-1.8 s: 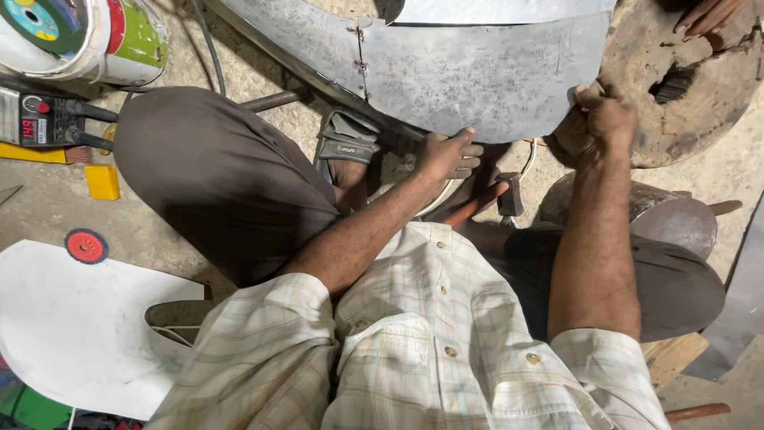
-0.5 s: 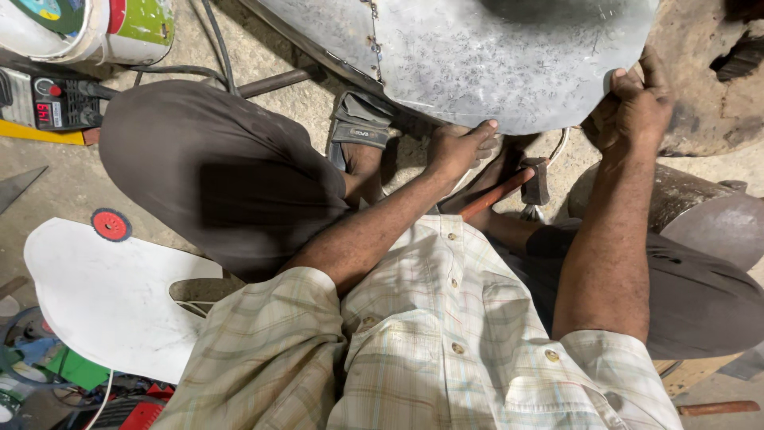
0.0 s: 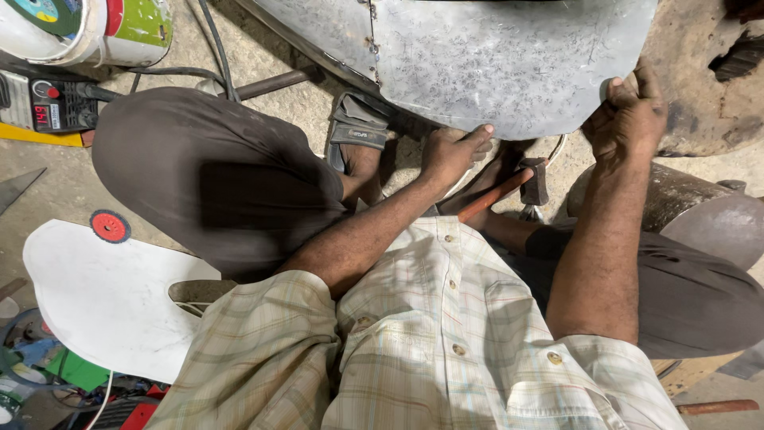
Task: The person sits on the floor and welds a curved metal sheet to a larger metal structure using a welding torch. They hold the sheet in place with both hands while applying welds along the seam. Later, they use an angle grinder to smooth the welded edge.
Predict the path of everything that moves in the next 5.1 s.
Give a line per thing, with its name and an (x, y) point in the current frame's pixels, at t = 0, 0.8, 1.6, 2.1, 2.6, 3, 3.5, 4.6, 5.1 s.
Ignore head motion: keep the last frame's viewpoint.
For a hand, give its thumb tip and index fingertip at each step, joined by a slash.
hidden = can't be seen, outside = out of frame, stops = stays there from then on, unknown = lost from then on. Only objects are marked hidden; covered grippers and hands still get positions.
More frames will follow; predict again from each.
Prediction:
right hand: (614, 85)/(638, 55) (624, 77)/(653, 44) (634, 71)/(663, 39) (633, 73)/(665, 38) (632, 70)/(660, 38) stops

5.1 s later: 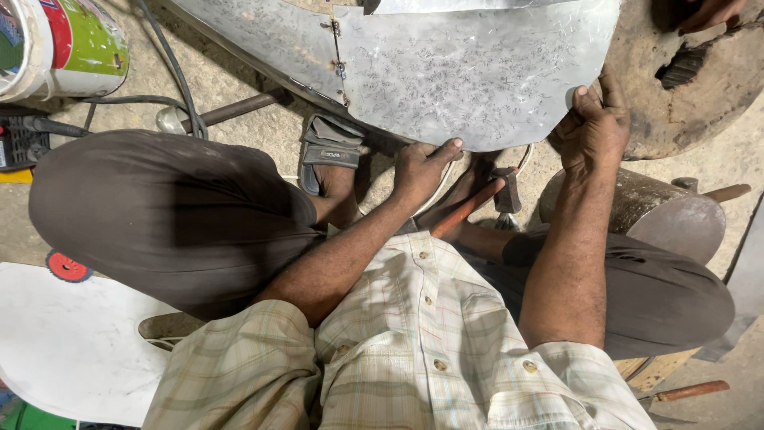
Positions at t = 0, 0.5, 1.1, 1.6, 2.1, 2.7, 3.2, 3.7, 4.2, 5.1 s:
left hand: (460, 145)/(455, 161) (460, 145)/(457, 156) (459, 147)/(454, 161) (460, 147)/(445, 170) (459, 144)/(449, 161) (457, 147)/(443, 168) (456, 146)/(445, 165) (455, 147)/(441, 172) (455, 148)/(447, 164) (455, 151)/(444, 171)
right hand: (580, 92)/(604, 63) (579, 93)/(602, 64) (577, 95)/(600, 68) (577, 94)/(598, 66) (589, 71)/(600, 56) (591, 79)/(602, 68) stops

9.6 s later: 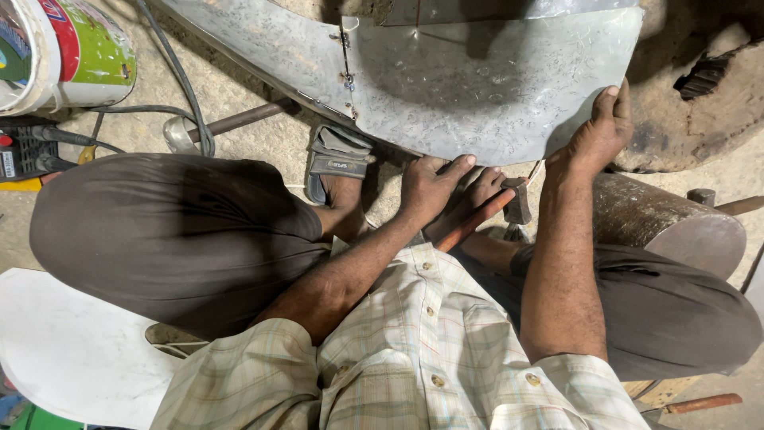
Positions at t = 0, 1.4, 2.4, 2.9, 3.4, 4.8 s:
curved grey metal sheet: (485, 88) (488, 89) (465, 101) (425, 85) (494, 82) (490, 99)
left hand: (471, 161)/(456, 184) (470, 159)/(455, 175) (473, 159)/(452, 181) (481, 153)/(464, 163) (477, 177)/(452, 167) (435, 154)/(430, 172)

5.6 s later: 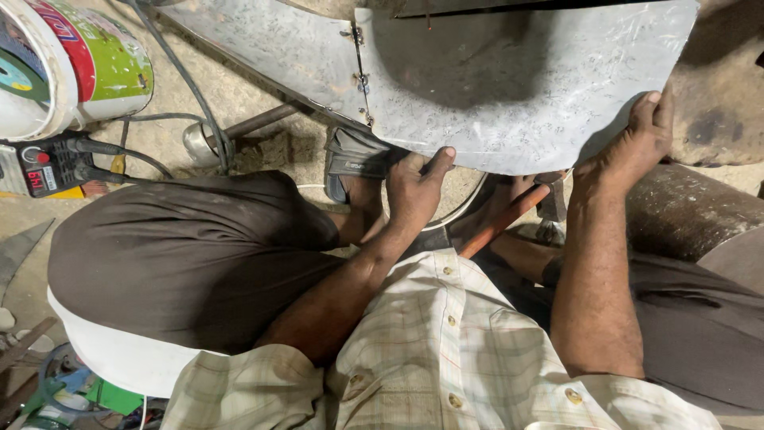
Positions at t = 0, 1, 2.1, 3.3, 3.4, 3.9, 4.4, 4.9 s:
curved grey metal sheet: (516, 88) (521, 83) (517, 94) (522, 78) (524, 78) (527, 76) (535, 69) (537, 63)
right hand: (653, 100)/(671, 82) (661, 94)/(675, 78) (655, 103)/(665, 85) (665, 79)/(683, 61) (664, 77)/(683, 60) (675, 81)/(693, 63) (691, 71)/(722, 48) (696, 53)/(739, 19)

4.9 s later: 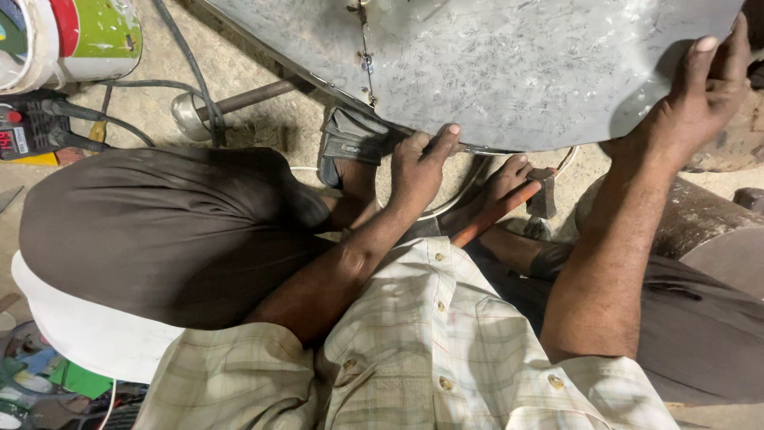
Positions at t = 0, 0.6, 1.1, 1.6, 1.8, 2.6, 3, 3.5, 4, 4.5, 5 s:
curved grey metal sheet: (543, 54) (542, 63) (527, 75) (527, 76) (532, 70) (512, 68) (531, 63) (542, 56) stops
left hand: (457, 130)/(451, 152) (460, 135)/(446, 156) (452, 134)/(436, 158) (452, 138)/(439, 157) (453, 137)/(441, 159) (458, 136)/(453, 152) stops
right hand: (694, 56)/(736, 25) (666, 77)/(723, 54) (640, 100)/(684, 86) (637, 99)/(679, 82) (643, 89)/(690, 73) (632, 79)/(678, 61) (641, 73)/(687, 53) (660, 70)/(724, 42) (660, 72)/(724, 42) (665, 74)/(730, 43) (658, 78)/(718, 53)

